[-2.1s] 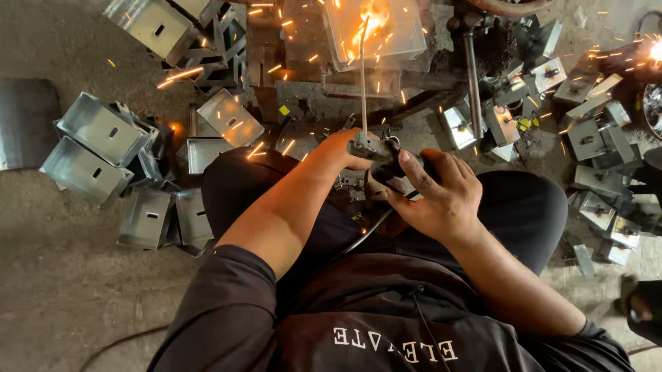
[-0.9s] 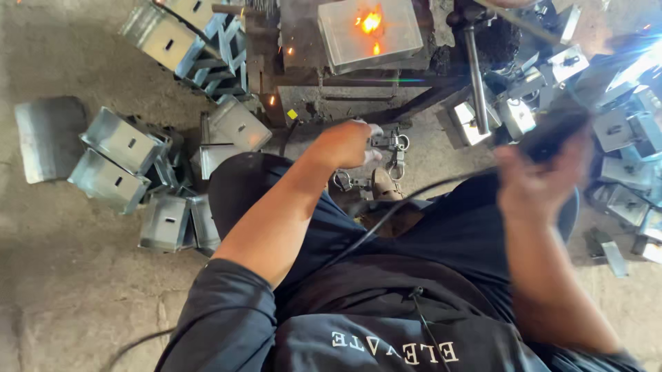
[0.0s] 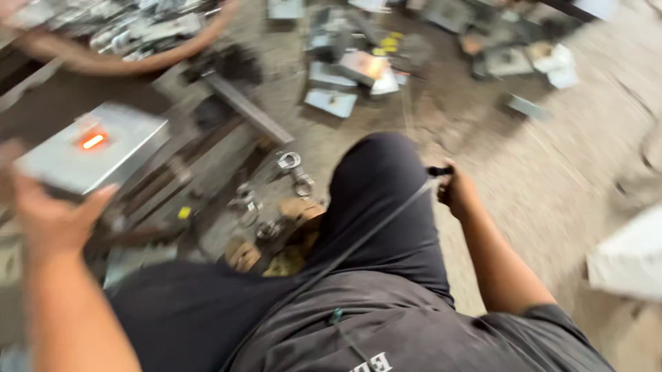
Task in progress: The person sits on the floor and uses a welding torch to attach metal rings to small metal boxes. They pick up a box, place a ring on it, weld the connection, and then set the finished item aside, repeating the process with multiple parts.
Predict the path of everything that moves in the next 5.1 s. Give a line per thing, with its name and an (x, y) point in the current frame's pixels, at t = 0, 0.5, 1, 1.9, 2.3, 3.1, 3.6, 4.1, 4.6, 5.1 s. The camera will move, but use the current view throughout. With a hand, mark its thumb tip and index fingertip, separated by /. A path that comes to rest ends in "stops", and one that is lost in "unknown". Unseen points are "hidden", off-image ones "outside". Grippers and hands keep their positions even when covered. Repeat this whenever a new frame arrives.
slotted metal box: (93, 148) (424, 69) hidden hidden hidden hidden hidden hidden hidden hidden
slotted metal box: outside outside outside outside outside (136, 194) (139, 188) stops
metal ring with tab: hidden hidden hidden hidden hidden hidden hidden hidden (123, 32) (189, 159)
left hand: (112, 197)/(56, 167) (323, 86)/(318, 13) (205, 237)/(189, 208) (148, 370)/outside outside (124, 237)/(116, 225) (124, 181)/(105, 163) (160, 53)/(120, 50) (150, 37)/(107, 25) (158, 139)/(168, 144)
right hand: (450, 160)/(449, 180) (475, 174)/(474, 185) (482, 139)/(476, 149) (265, 155)/(270, 157) (243, 175)/(246, 172) (240, 138)/(241, 137) (217, 174)/(217, 170) (212, 153)/(213, 149) (214, 148)/(213, 138) (216, 175)/(226, 168)

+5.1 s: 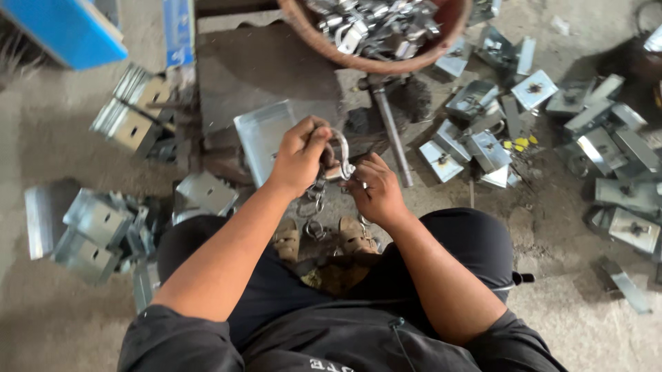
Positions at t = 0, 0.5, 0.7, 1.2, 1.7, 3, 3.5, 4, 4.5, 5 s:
welding electrode holder: (522, 278) (522, 278) (522, 278) (522, 278) (522, 278) (522, 278) (522, 278) (522, 278) (587, 251) (417, 201)
slotted metal box: (267, 139) (267, 139) (267, 139) (267, 139) (267, 139) (270, 161) (264, 104) (272, 109) stops
metal ring with tab: (337, 155) (284, 124) (279, 127) (286, 119) (281, 112) (281, 138) (271, 96) (279, 92) stops
ball-peen hammer: (389, 126) (389, 111) (387, 113) (356, 138) (315, 172) (388, 126) stops
left hand: (331, 129)/(332, 136) (274, 102)/(270, 104) (272, 105)/(266, 105) (272, 99)/(273, 101) (268, 97)/(268, 95) (269, 123)/(262, 105) (283, 150)/(275, 133) (275, 86)/(268, 85) (272, 85)/(266, 77) (271, 86)/(268, 82)
right hand: (345, 179)/(355, 179) (399, 151)/(406, 128) (398, 153)/(402, 132) (420, 168)/(424, 157) (352, 210)/(360, 187) (407, 161)/(415, 140) (415, 148)/(429, 126) (530, 265)/(529, 264) (606, 234)/(608, 229) (405, 195)/(432, 181)

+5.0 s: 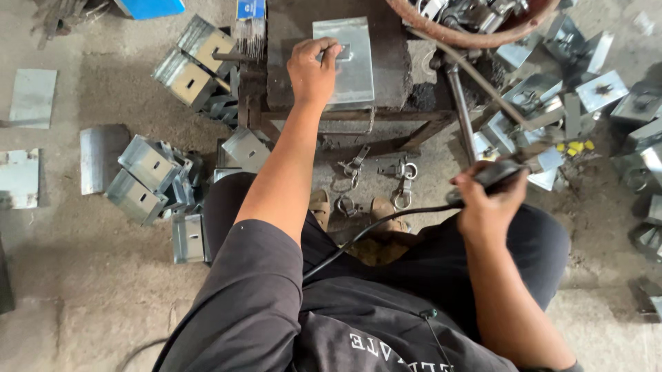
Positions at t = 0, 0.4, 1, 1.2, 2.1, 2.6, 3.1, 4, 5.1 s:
welding electrode holder: (494, 178) (456, 164) (446, 157) (446, 157) (441, 160) (493, 152) (509, 163) (530, 165) (485, 160)
slotted metal box: (344, 60) (344, 60) (344, 60) (344, 60) (344, 60) (344, 60) (344, 60) (343, 58) (346, 77)
metal ring with tab: (340, 52) (340, 53) hidden hidden hidden (343, 54) (343, 54) (337, 79) hidden
left hand: (338, 47)/(336, 42) (338, 47)/(333, 43) (334, 48)/(331, 43) (332, 49)/(332, 46) (327, 48)/(318, 44) (317, 44)/(299, 13) (365, 112)/(305, 77) (291, 108)/(361, 104) (297, 119)/(291, 61)
right hand: (468, 175)/(501, 163) (420, 174)/(452, 160) (413, 176)/(445, 154) (410, 176)/(443, 154) (408, 175)/(439, 156) (454, 163)/(486, 147) (466, 151)/(492, 138) (502, 156)/(523, 130) (435, 162)/(461, 135)

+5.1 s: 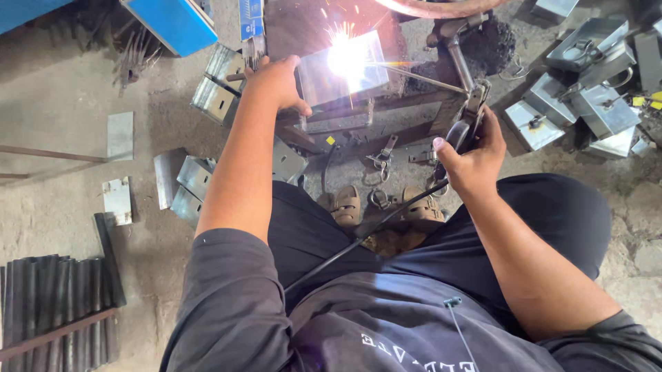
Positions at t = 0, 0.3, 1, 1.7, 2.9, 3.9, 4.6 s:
welding electrode holder: (462, 129) (464, 126) (466, 128) (469, 133) (238, 201) (219, 204) (214, 205)
left hand: (305, 117)/(295, 64) (305, 118)/(295, 61) (305, 118)/(294, 59) (307, 119)/(295, 56) (413, 198)/(406, 171) (411, 200)/(407, 176) (405, 200)/(403, 178)
right hand: (438, 139)/(467, 107) (440, 139)/(467, 106) (440, 139)/(465, 107) (440, 138)/(464, 108) (340, 188)/(336, 158) (333, 186)/(333, 157) (331, 186)/(330, 157)

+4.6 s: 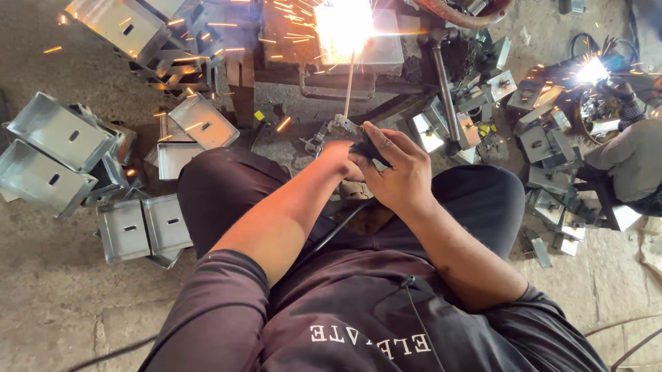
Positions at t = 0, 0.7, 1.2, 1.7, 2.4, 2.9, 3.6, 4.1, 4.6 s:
welding electrode holder: (360, 143) (549, 159) (509, 236) (520, 237) stops
slotted metal box: (358, 37) (358, 37) (348, 34) (501, 119) (501, 130) stops
slotted metal box: (62, 132) (62, 132) (62, 132) (62, 132) (62, 132) (62, 132) (47, 110) (365, 44) (361, 54)
left hand: (372, 183)/(364, 163) (351, 117)/(340, 84) (298, 75)/outside (467, 114)/(500, 75) (295, 142)/(282, 112) (184, 165)/(167, 162) (91, 131)/(89, 120) (313, 97)/(320, 54) (364, 106)/(363, 88)
right hand: (351, 156)/(366, 122) (576, 155)/(546, 149) (488, 233)/(482, 235) (511, 251)/(502, 257) (538, 193)/(545, 193) (418, 123)/(424, 115) (385, 129)/(385, 113) (416, 97)/(419, 79) (390, 106)/(394, 88)

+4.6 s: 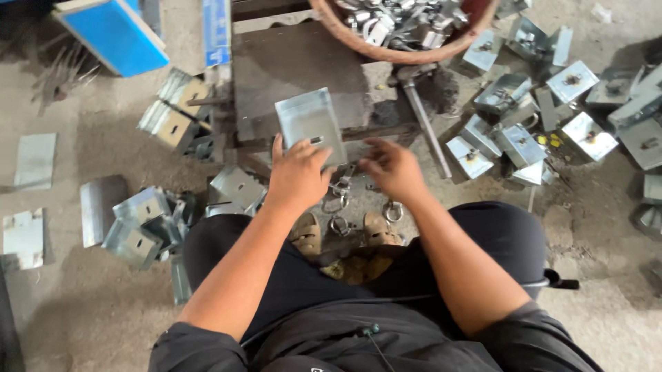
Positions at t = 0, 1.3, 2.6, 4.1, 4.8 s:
metal ring with tab: hidden (291, 112) (318, 109) (315, 110) (315, 115)
ball-peen hammer: (424, 122) (419, 103) hidden (388, 147) (421, 134)
left hand: (333, 168)/(330, 151) (278, 90)/(278, 96) (313, 89)/(313, 88) (313, 93)/(311, 89) (307, 103)/(298, 95)
right hand: (363, 161)/(368, 142) (422, 124)/(436, 108) (547, 216)/(613, 197) (398, 180)/(398, 164) (411, 168)/(415, 156)

